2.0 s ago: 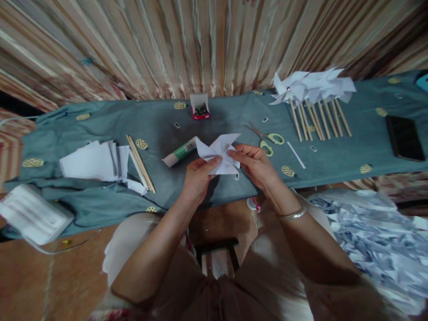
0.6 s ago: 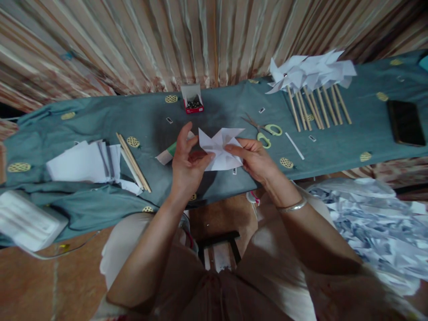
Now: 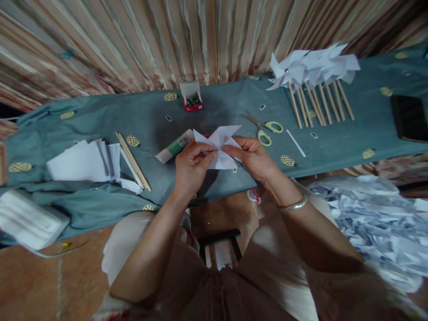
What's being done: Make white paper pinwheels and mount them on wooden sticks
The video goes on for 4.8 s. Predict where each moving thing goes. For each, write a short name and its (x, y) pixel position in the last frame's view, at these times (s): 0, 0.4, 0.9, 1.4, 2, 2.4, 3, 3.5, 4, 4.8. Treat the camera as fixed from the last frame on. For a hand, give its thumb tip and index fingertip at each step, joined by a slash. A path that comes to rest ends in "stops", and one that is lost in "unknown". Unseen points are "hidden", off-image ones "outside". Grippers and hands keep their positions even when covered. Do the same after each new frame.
white paper pinwheel: (219, 148) (219, 149) (218, 150) (218, 150) (219, 150) (221, 147) (218, 148) (215, 149) (206, 144) (214, 147)
left hand: (217, 152)/(217, 154) (217, 152)/(217, 154) (217, 152)/(215, 154) (218, 151)/(215, 154) (217, 153)/(215, 154) (223, 155)/(199, 121) (220, 150)/(216, 150) (217, 150)/(213, 150) (209, 146)/(206, 144) (217, 150)/(214, 148)
right hand: (221, 149)/(224, 154) (220, 150)/(224, 155) (220, 151)/(226, 157) (220, 152)/(224, 158) (219, 153)/(223, 156) (221, 148)/(223, 150) (217, 153)/(222, 154) (215, 151)/(217, 153) (231, 157)/(229, 146) (221, 152)/(224, 154)

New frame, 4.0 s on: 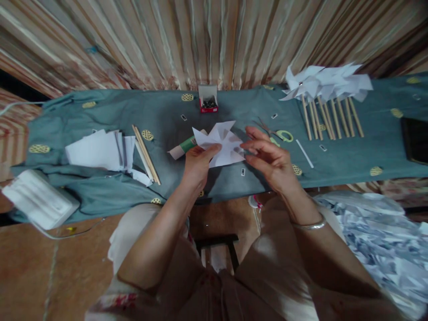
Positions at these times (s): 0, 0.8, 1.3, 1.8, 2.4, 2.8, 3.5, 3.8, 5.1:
white paper pinwheel: (221, 144) (228, 147) (228, 148) (228, 148) (229, 148) (228, 148) (228, 148) (229, 148) (211, 138)
left hand: (223, 146)/(220, 144) (231, 151)/(227, 148) (231, 150)/(227, 149) (233, 151)/(228, 149) (234, 151)/(229, 149) (233, 151)/(228, 150) (235, 151)/(229, 151) (235, 150)/(229, 151) (214, 138)/(210, 140)
right hand: (244, 158)/(243, 148) (235, 153)/(237, 155) (234, 151)/(235, 154) (233, 150)/(235, 153) (235, 150)/(235, 153) (234, 150)/(235, 153) (235, 151)/(235, 153) (236, 150)/(236, 153) (239, 154)/(234, 154)

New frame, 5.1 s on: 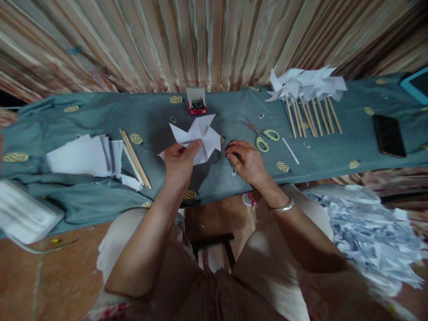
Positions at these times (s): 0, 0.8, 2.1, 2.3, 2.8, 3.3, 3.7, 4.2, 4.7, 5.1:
white paper pinwheel: (200, 140) (199, 139) (200, 139) (201, 140) (207, 146) (214, 149) (210, 146) (213, 146) stops
metal thumbtack: hidden hidden hidden hidden hidden hidden (227, 155) (220, 152) stops
left hand: (203, 140)/(199, 142) (204, 140)/(199, 141) (203, 142)/(200, 141) (204, 142)/(200, 142) (210, 146)/(208, 149) (215, 152)/(213, 159) (212, 149)/(212, 151) (218, 149)/(214, 149) stops
right hand: (229, 155)/(224, 155) (222, 165)/(219, 166) (225, 168)/(222, 170) (231, 167)/(227, 169) (223, 170)/(222, 172) (222, 172)/(221, 174) (232, 159)/(229, 161) (222, 155)/(220, 157) stops

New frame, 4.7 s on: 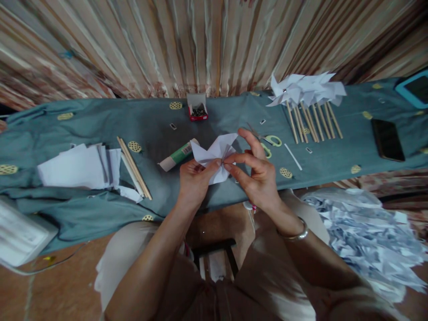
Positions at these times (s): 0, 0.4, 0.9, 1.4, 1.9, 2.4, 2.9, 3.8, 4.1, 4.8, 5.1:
white paper pinwheel: (218, 158) (218, 158) (218, 158) (218, 159) (218, 160) (219, 160) (220, 160) (225, 164) stops
left hand: (224, 162)/(218, 161) (224, 160)/(219, 160) (224, 162)/(219, 160) (225, 162)/(219, 160) (225, 161)/(220, 160) (230, 163)/(222, 160) (231, 164)/(221, 160) (232, 166)/(223, 164) (231, 167)/(223, 164) (227, 166)/(222, 164) (228, 165)/(223, 163)
right hand: (227, 165)/(224, 165) (227, 166)/(223, 165) (226, 166)/(225, 165) (226, 166)/(226, 166) (225, 165)/(225, 166) (225, 165)/(226, 165) (225, 164)/(230, 161) (227, 169)/(233, 169) (228, 169)/(231, 168) stops

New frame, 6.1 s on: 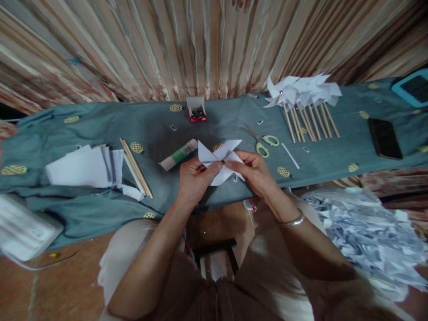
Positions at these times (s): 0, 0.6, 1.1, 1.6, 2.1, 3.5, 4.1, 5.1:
white paper pinwheel: (222, 162) (224, 160) (224, 156) (223, 157) (225, 160) (234, 166) (232, 191) (221, 196)
wooden stick: (136, 173) (136, 173) (136, 173) (135, 171) (133, 169) (160, 176) (221, 200) (221, 196)
metal thumbtack: (223, 162) (224, 160) (224, 157) (224, 158) (226, 161) (236, 168) (235, 193) hidden
left hand: (225, 163)/(219, 161) (224, 161)/(220, 162) (181, 143)/(197, 152) (149, 152)/(144, 143) (136, 164)/(133, 151) (145, 163)/(147, 152) (225, 196)/(222, 193) (226, 198)/(219, 200)
right hand: (224, 164)/(227, 167) (225, 162)/(229, 165) (225, 160)/(228, 161) (226, 160)/(225, 156) (227, 163)/(226, 158) (239, 167)/(234, 161) (235, 194)/(232, 192) (237, 198)/(227, 186)

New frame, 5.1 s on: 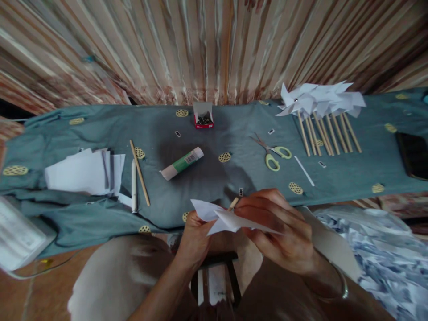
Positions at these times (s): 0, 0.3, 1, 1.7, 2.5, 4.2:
white paper pinwheel: (226, 219) (226, 218) (227, 216) (232, 201) (225, 184) (218, 204)
wooden stick: (225, 215) (226, 216) (227, 215) (223, 228) (217, 247) (223, 279)
metal thumbtack: hidden hidden hidden (236, 202) (226, 184) hidden
left hand: (231, 219)/(222, 220) (231, 220)/(219, 218) (232, 225)/(219, 219) (233, 220)/(225, 212) (229, 210)/(223, 205) (229, 235)/(224, 225)
right hand: (245, 225)/(234, 213) (247, 223)/(236, 212) (246, 220)/(239, 211) (240, 204)/(239, 203) (227, 188)/(227, 184) unknown

